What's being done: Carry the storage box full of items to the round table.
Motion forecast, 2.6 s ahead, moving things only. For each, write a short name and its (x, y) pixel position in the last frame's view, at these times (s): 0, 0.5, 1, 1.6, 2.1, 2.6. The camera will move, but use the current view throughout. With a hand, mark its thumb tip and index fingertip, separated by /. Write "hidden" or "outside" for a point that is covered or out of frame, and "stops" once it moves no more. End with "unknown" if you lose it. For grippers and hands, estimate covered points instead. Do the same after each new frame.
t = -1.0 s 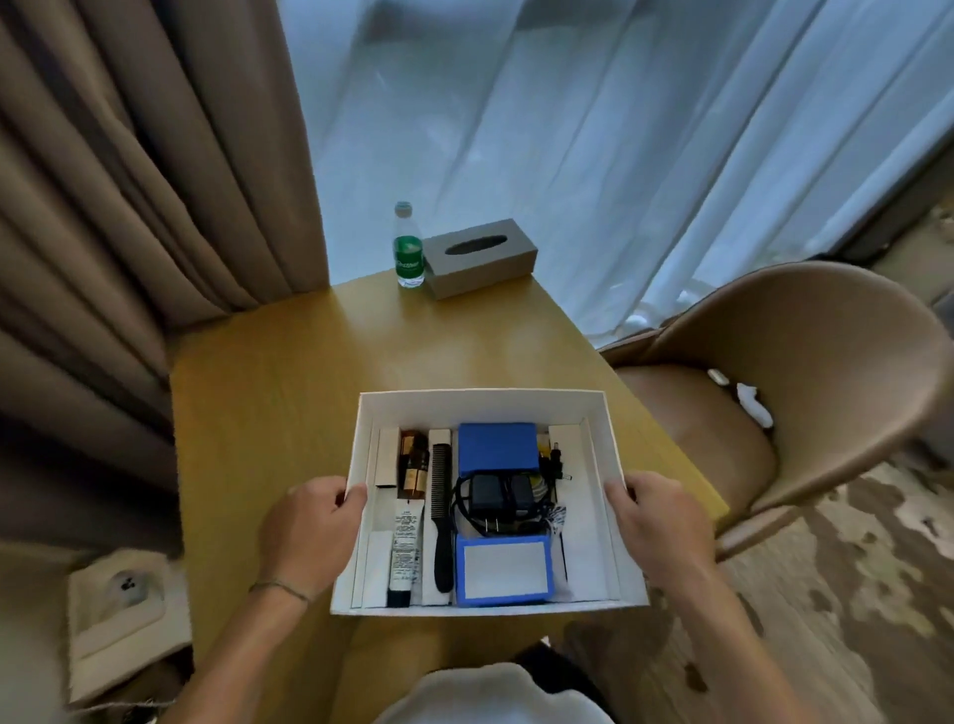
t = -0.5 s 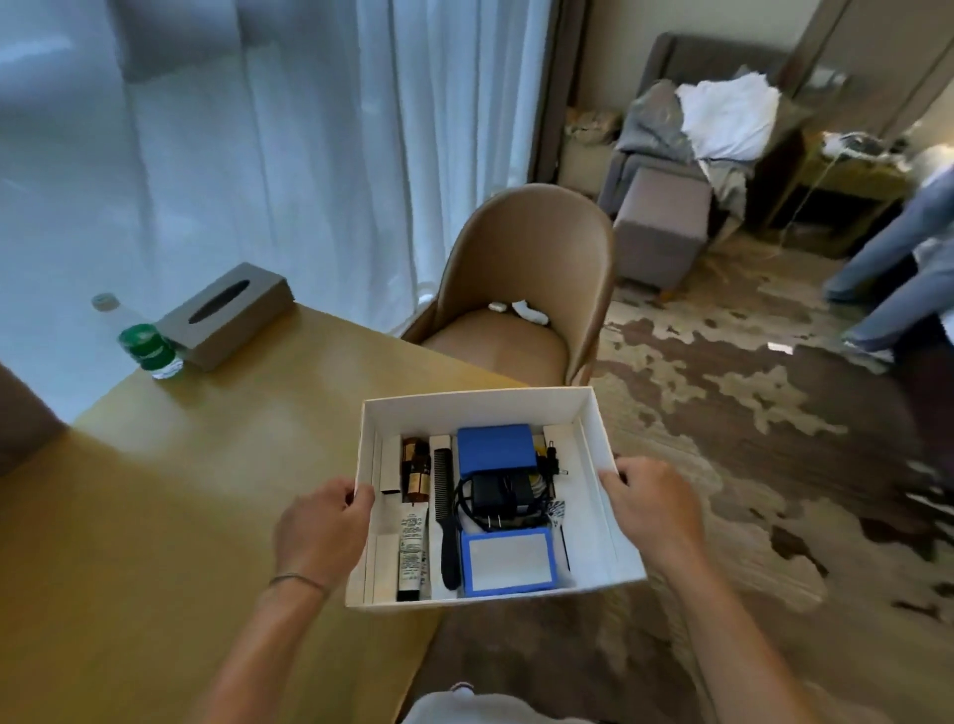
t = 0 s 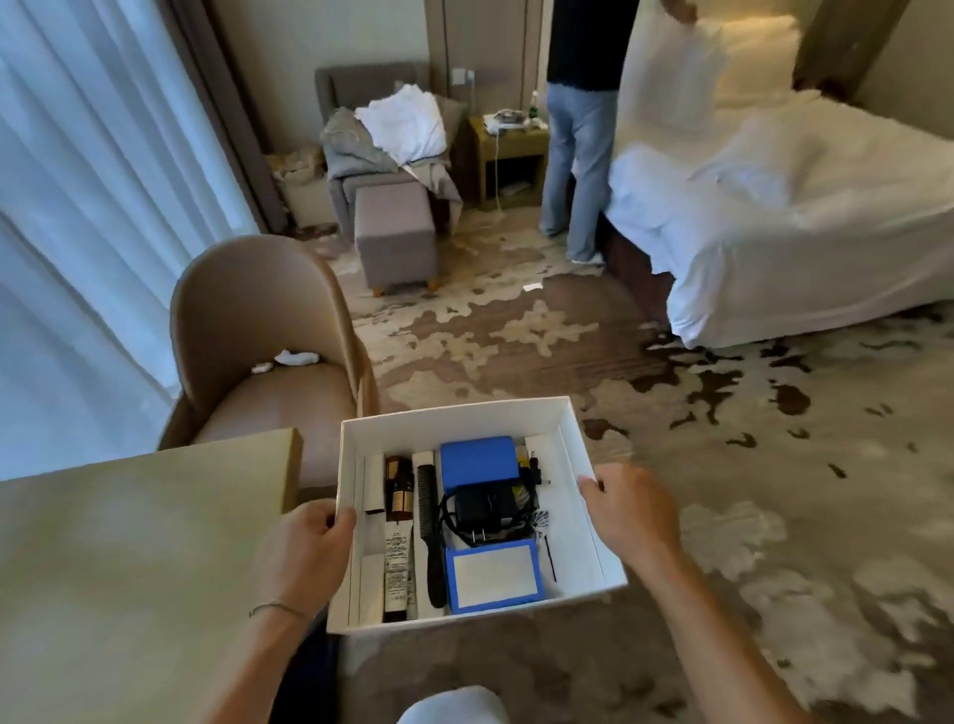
white storage box full of items: (468, 514) (835, 593) outside outside outside outside
left hand: (353, 502)/(344, 549) (682, 522)/(667, 561) outside outside outside outside
right hand: (585, 475)/(603, 510) outside outside outside outside outside

